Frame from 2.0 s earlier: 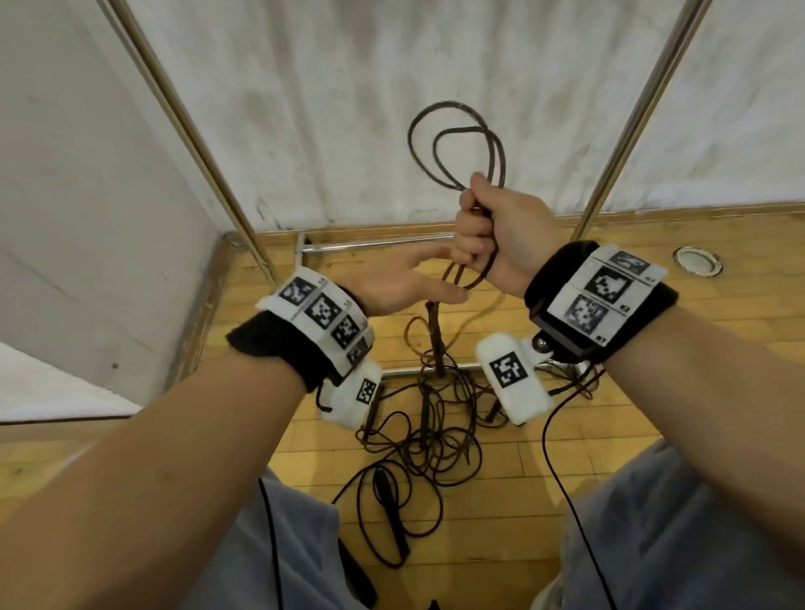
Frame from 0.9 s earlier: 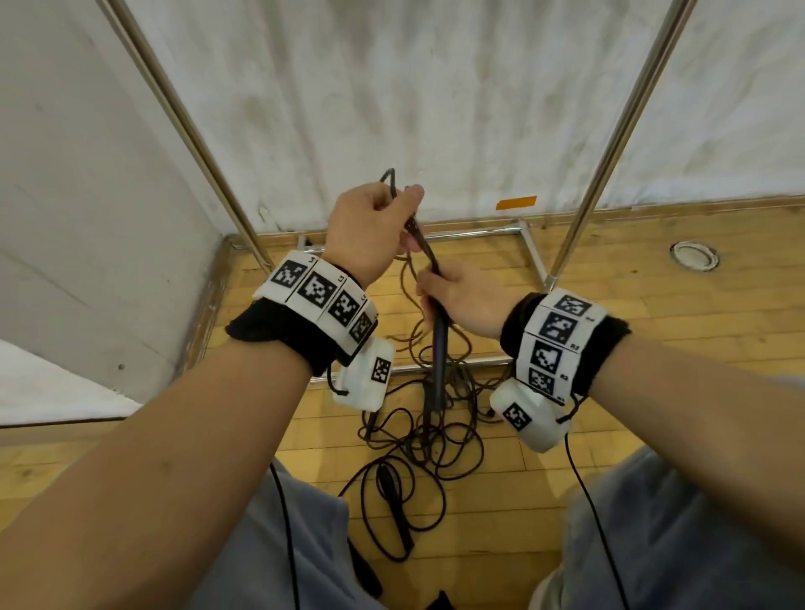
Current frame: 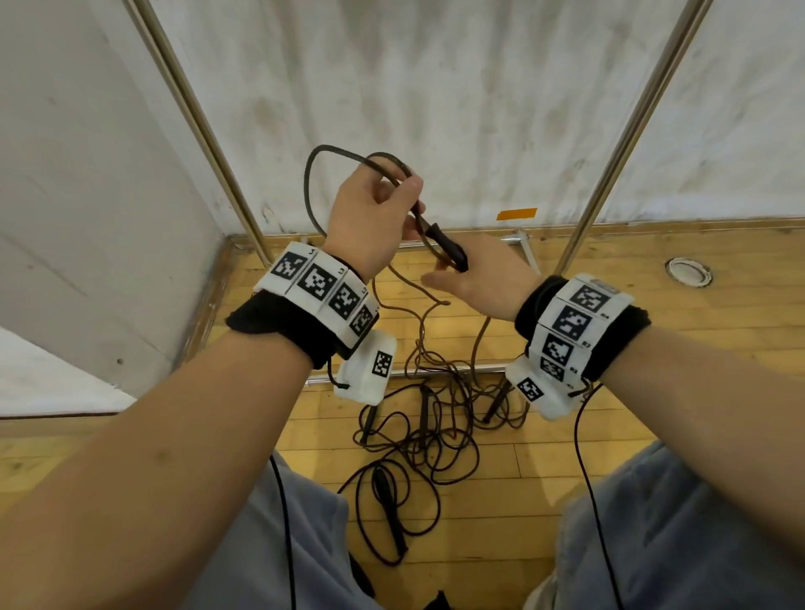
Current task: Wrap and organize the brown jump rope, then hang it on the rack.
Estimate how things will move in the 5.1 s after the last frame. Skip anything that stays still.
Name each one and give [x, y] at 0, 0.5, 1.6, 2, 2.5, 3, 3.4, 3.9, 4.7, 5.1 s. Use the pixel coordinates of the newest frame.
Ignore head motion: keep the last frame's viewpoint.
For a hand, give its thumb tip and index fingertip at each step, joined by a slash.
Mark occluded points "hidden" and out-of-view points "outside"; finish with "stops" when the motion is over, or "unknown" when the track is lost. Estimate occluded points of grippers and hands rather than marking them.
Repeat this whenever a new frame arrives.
brown jump rope with dark handles: [440, 243] [444, 227] [421, 244] [416, 235] [420, 250] [441, 266] [432, 240] [457, 243] [448, 253] [439, 247]
left hand: [411, 177]/[412, 182] [425, 182]/[435, 194] [402, 197]/[402, 208] [459, 239]/[442, 248] [418, 218]/[424, 242] [451, 276]/[448, 290] [416, 195]/[426, 208] [467, 255]/[470, 261] [460, 268]/[460, 274] [430, 207]/[435, 223]
right hand: [418, 268]/[446, 275] [435, 248]/[425, 242] [424, 257]/[421, 274] [456, 202]/[453, 237] [437, 301]/[431, 303] [528, 164]/[514, 181] [426, 292]/[422, 298] [519, 158]/[505, 175] [506, 174]/[507, 192] [438, 290]/[447, 311]

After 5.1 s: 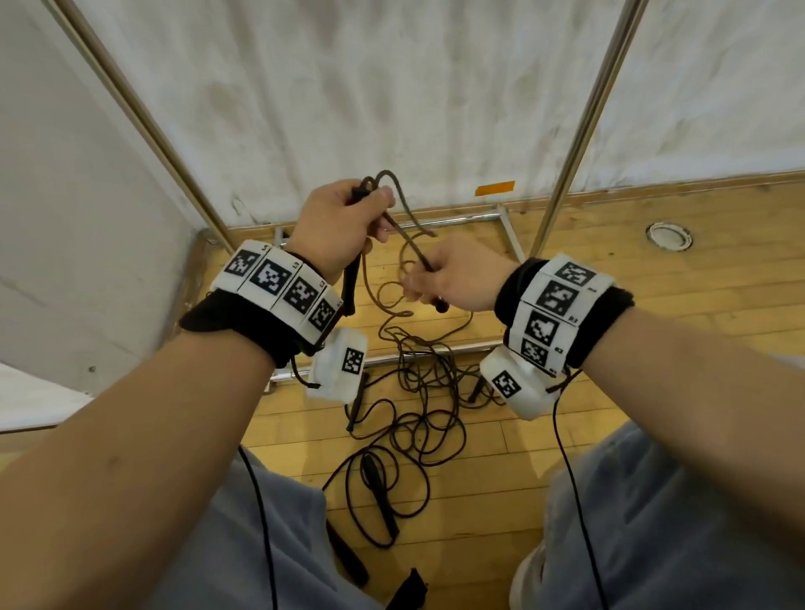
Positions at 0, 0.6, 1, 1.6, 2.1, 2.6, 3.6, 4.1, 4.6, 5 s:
brown jump rope with dark handles: [396, 229] [428, 270] [401, 242] [392, 221] [388, 177] [325, 141] [271, 140] [273, 168] [396, 267] [382, 204]
left hand: [384, 188]/[391, 204] [432, 289]/[433, 275] [394, 264]/[397, 244] [388, 238]/[386, 248] [387, 204]/[381, 226] [351, 162]/[345, 178] [292, 139]/[309, 152] [274, 182]/[266, 184] [385, 283]/[387, 286] [378, 230]/[385, 224]
right hand: [399, 275]/[410, 296] [452, 200]/[429, 215] [407, 191]/[392, 259] [419, 174]/[440, 211] [447, 130]/[435, 187] [416, 196]/[397, 237] [363, 269]/[378, 290] [392, 256]/[403, 269] [431, 180]/[441, 205] [430, 189]/[434, 216]

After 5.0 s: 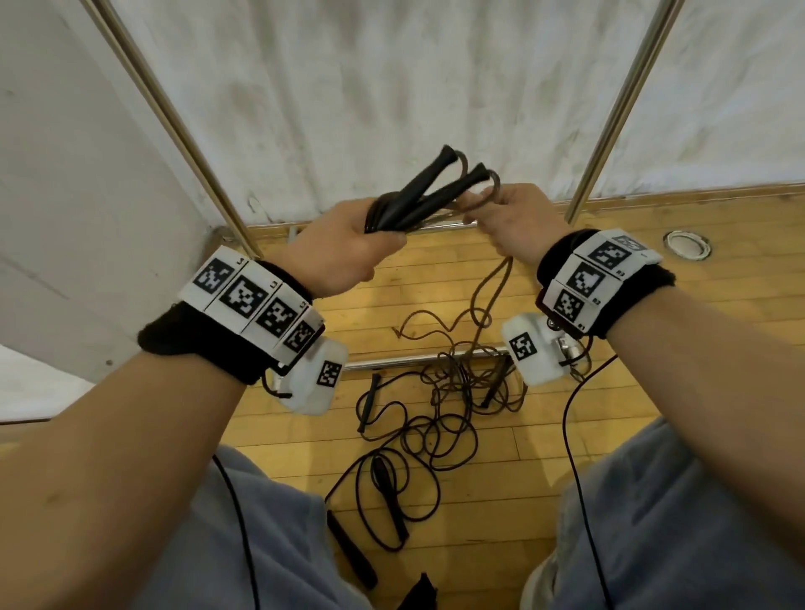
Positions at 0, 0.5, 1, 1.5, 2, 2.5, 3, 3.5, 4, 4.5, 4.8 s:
brown jump rope with dark handles: [409, 208] [368, 197] [377, 217] [402, 248] [412, 274] [415, 217] [374, 198] [358, 207] [391, 259] [365, 245] [409, 284]
left hand: [406, 233]/[413, 227] [365, 206]/[351, 203] [382, 222]/[373, 226] [413, 267]/[384, 261] [380, 284]/[392, 278] [417, 244]/[402, 220] [380, 209]/[370, 201] [349, 226]/[345, 202] [406, 271]/[380, 258] [344, 260]/[342, 238] [385, 295]/[398, 280]
right hand: [457, 193]/[459, 220] [407, 250]/[432, 289] [407, 243]/[432, 281] [401, 241]/[407, 277] [445, 222]/[448, 232] [438, 203]/[446, 239] [399, 247]/[412, 261] [410, 246]/[417, 281] [397, 242]/[402, 277] [414, 287]/[417, 298] [432, 221]/[434, 245]

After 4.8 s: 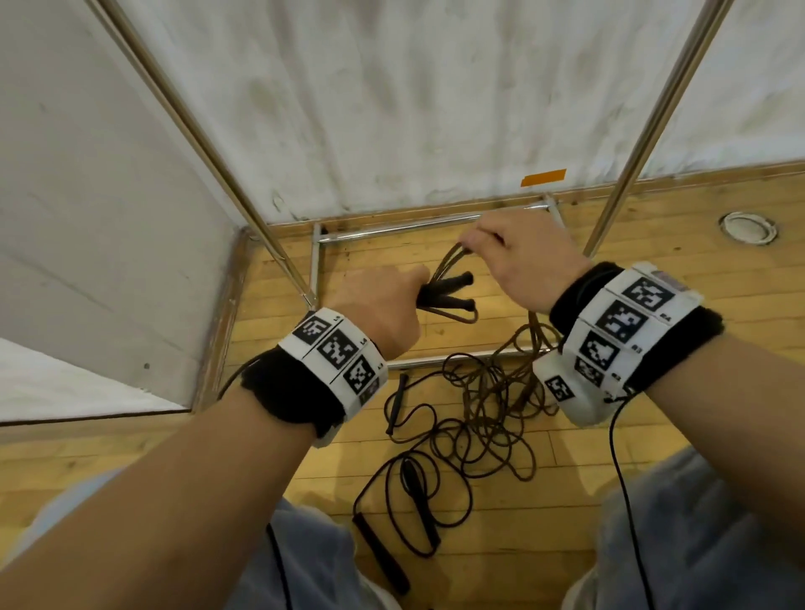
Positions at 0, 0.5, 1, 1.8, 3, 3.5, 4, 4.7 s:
brown jump rope with dark handles: [436, 292] [451, 233] [449, 174] [427, 275] [441, 180] [396, 172] [425, 258] [475, 288]
left hand: [411, 303]/[425, 286] [453, 265]/[435, 231] [462, 181]/[443, 173] [408, 286]/[409, 273] [444, 184]/[429, 175] [404, 168]/[378, 159] [420, 269]/[411, 254] [479, 304]/[460, 303]
right hand: [461, 224]/[464, 250] [479, 213]/[469, 233] [475, 205]/[450, 257] [449, 259]/[461, 278] [448, 217]/[443, 263] [439, 245]/[464, 270] [460, 247]/[474, 267] [473, 234]/[509, 262]

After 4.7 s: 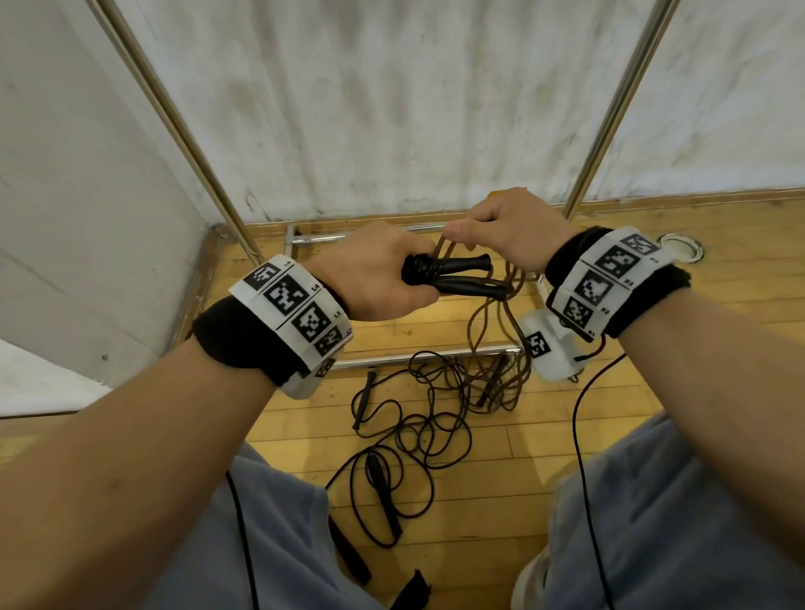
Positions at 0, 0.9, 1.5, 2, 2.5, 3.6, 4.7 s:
brown jump rope with dark handles: [438, 273] [410, 170] [387, 224] [422, 259] [437, 266] [412, 194] [433, 269]
left hand: [441, 287]/[425, 284] [413, 172]/[401, 180] [388, 239]/[369, 216] [433, 271]/[416, 260] [441, 275]/[429, 281] [401, 171]/[411, 179] [427, 274]/[417, 268]
right hand: [438, 224]/[468, 253] [400, 244]/[396, 259] [415, 248]/[426, 262] [418, 237]/[435, 246] [434, 214]/[461, 244] [408, 241]/[400, 261] [438, 211]/[444, 225]

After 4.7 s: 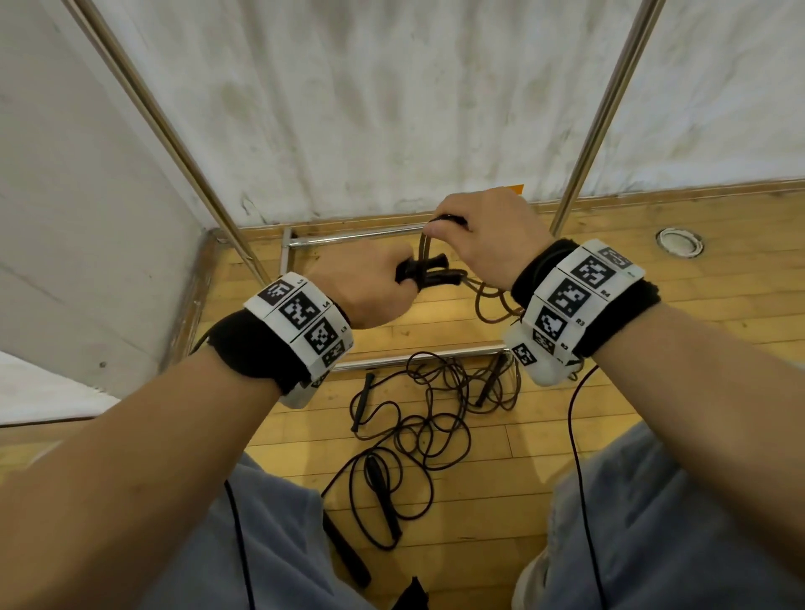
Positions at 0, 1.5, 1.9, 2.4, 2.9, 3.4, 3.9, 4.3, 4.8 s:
brown jump rope with dark handles: [423, 270] [346, 182] [349, 172] [386, 265] [424, 249] [415, 217] [369, 229] [415, 273] [410, 214]
left hand: [417, 276]/[407, 270] [349, 177]/[332, 189] [355, 166]/[350, 158] [385, 281]/[376, 262] [434, 261]/[426, 260] [426, 218]/[417, 208] [372, 235]/[357, 218] [434, 298]/[423, 262] [426, 226]/[420, 223]
right hand: [425, 213]/[432, 227] [390, 262]/[413, 194] [401, 235]/[408, 252] [407, 245]/[420, 269] [426, 203]/[432, 226] [411, 253]/[411, 266] [408, 259]/[419, 276] [413, 231]/[421, 250] [434, 206]/[416, 215]

